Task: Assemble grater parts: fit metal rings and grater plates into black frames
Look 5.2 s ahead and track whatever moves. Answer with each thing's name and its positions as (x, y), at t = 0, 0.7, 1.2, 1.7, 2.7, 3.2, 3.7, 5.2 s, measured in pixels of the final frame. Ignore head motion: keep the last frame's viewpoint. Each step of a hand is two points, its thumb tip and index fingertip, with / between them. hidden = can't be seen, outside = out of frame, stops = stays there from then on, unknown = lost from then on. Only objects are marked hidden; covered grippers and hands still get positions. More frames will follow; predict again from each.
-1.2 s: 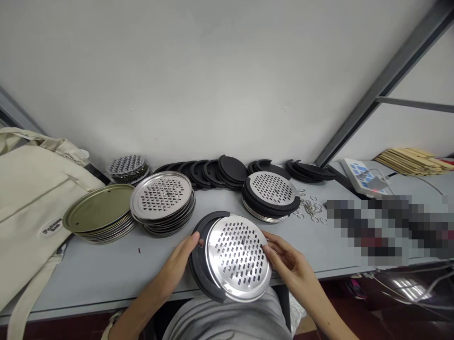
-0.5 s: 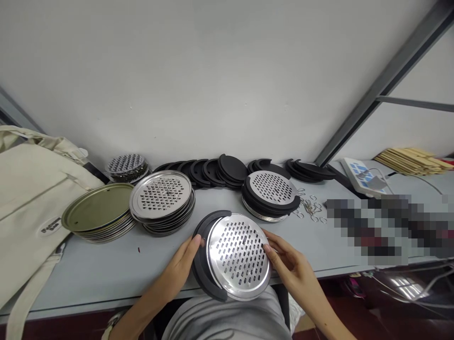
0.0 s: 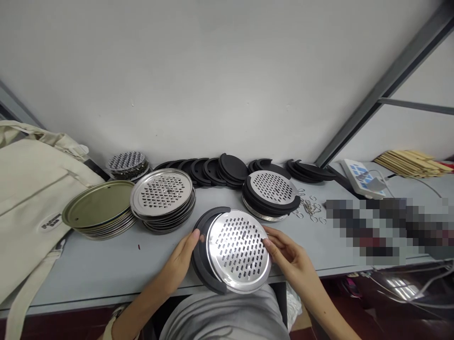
round perforated metal grater plate: (239, 251) (244, 259) (259, 258) (263, 270) (255, 273) (253, 285) (254, 285) (260, 271)
round black plastic frame: (221, 250) (216, 257) (214, 252) (205, 247) hidden (224, 274) (226, 276) (216, 252)
right hand: (266, 241)/(257, 224) (261, 238)/(256, 226) (281, 234)/(274, 221) (300, 328)/(284, 317) (272, 238)/(263, 227) (260, 235)/(255, 230) (258, 234)/(258, 239) (256, 230)/(265, 246)

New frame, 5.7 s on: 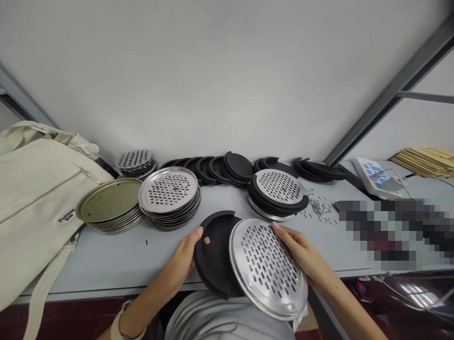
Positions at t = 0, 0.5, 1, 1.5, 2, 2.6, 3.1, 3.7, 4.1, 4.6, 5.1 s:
round perforated metal grater plate: (268, 268) (294, 242) (292, 238) (257, 249) (257, 258) (281, 262) (254, 249) (249, 256) (247, 258) (239, 259) (238, 254)
round black plastic frame: (221, 253) (229, 255) (228, 250) (223, 253) (229, 255) (238, 257) (240, 256) (238, 259) (237, 260) (234, 260) (234, 255)
left hand: (203, 226)/(210, 239) (204, 227)/(212, 237) (210, 233)/(213, 238) (205, 239)/(207, 232) (229, 239)/(227, 223) (224, 233)/(230, 219) (221, 232)/(222, 218) (218, 230)/(220, 218) (218, 230)/(222, 220) (215, 229)/(220, 219) (220, 255)/(210, 219)
right hand: (272, 225)/(274, 245) (277, 239)/(274, 247) (271, 236)/(269, 242) (280, 238)/(266, 232) (286, 270)/(265, 252) (297, 235)/(288, 229) (272, 234)/(271, 221) (260, 231)/(261, 232) (257, 233)/(260, 235) (253, 240)/(255, 238) (269, 237)/(263, 227)

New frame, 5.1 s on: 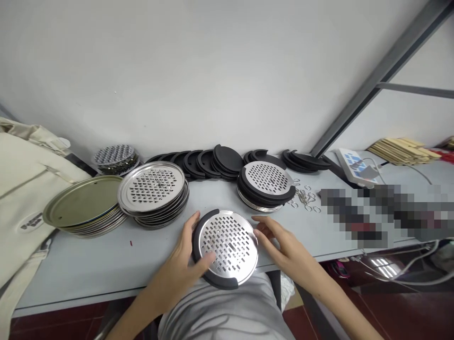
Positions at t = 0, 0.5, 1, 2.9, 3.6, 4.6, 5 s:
round perforated metal grater plate: (228, 247) (228, 244) (224, 231) (225, 222) stops
round black plastic frame: (223, 249) (225, 247) (221, 234) (222, 226) stops
small metal ring: hidden hidden hidden hidden (315, 194) (231, 201) (225, 199)
left hand: (209, 250)/(198, 215) (221, 290)/(198, 216) (220, 267)/(196, 209) unknown
right hand: (258, 229)/(252, 219) (255, 246)/(248, 221) (246, 231)/(241, 208) (303, 197)/(304, 196) (314, 197)/(316, 198) (304, 205)/(301, 200) (292, 205)/(290, 206)

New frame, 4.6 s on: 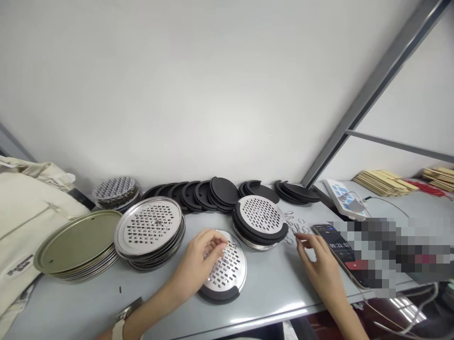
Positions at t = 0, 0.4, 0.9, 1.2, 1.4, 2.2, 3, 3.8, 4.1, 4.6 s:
small metal ring: (226, 243) (220, 239) (219, 237) (220, 241) (219, 237) (216, 236) (215, 235) stops
small metal ring: hidden hidden (294, 247) (228, 249) (225, 245) (227, 250) (228, 249) (227, 252) (226, 253) (224, 256)
left hand: (225, 245)/(229, 246) (216, 238)/(223, 241) (216, 236)/(221, 240) (220, 238)/(225, 246) (217, 236)/(222, 243) (216, 233)/(218, 240) stops
right hand: (298, 244)/(295, 238) (287, 243)/(285, 243) (291, 247)/(293, 247) (233, 253)/(233, 255) (227, 251)/(227, 252) (232, 258)/(227, 257) (235, 253)/(229, 254) (230, 256)/(226, 252) (230, 259)/(226, 258) (227, 258)/(226, 262)

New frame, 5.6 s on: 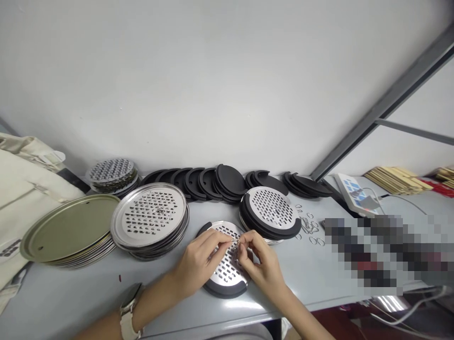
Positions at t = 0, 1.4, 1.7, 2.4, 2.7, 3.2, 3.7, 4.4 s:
left hand: (228, 246)/(236, 246) (227, 241)/(230, 238) (230, 242)/(234, 244) (231, 248)/(235, 246) (231, 251)/(235, 253) (234, 256)/(237, 250) (232, 253)/(238, 248) (230, 250)/(236, 241)

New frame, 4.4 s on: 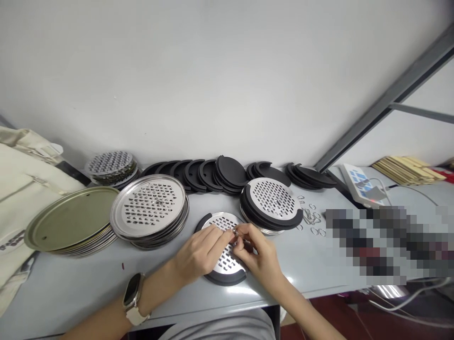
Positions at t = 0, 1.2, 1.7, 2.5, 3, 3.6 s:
small metal ring: (233, 233) (230, 228) stops
left hand: (229, 240)/(235, 232) (224, 227)/(228, 232) (227, 229)/(230, 232) (226, 226)/(228, 229) (225, 223)/(225, 228) (226, 226)/(228, 232)
right hand: (239, 239)/(238, 241) (238, 241)/(237, 243) (237, 233)/(236, 237) (235, 234)/(237, 227) (237, 232)/(237, 229) (236, 233)/(234, 233)

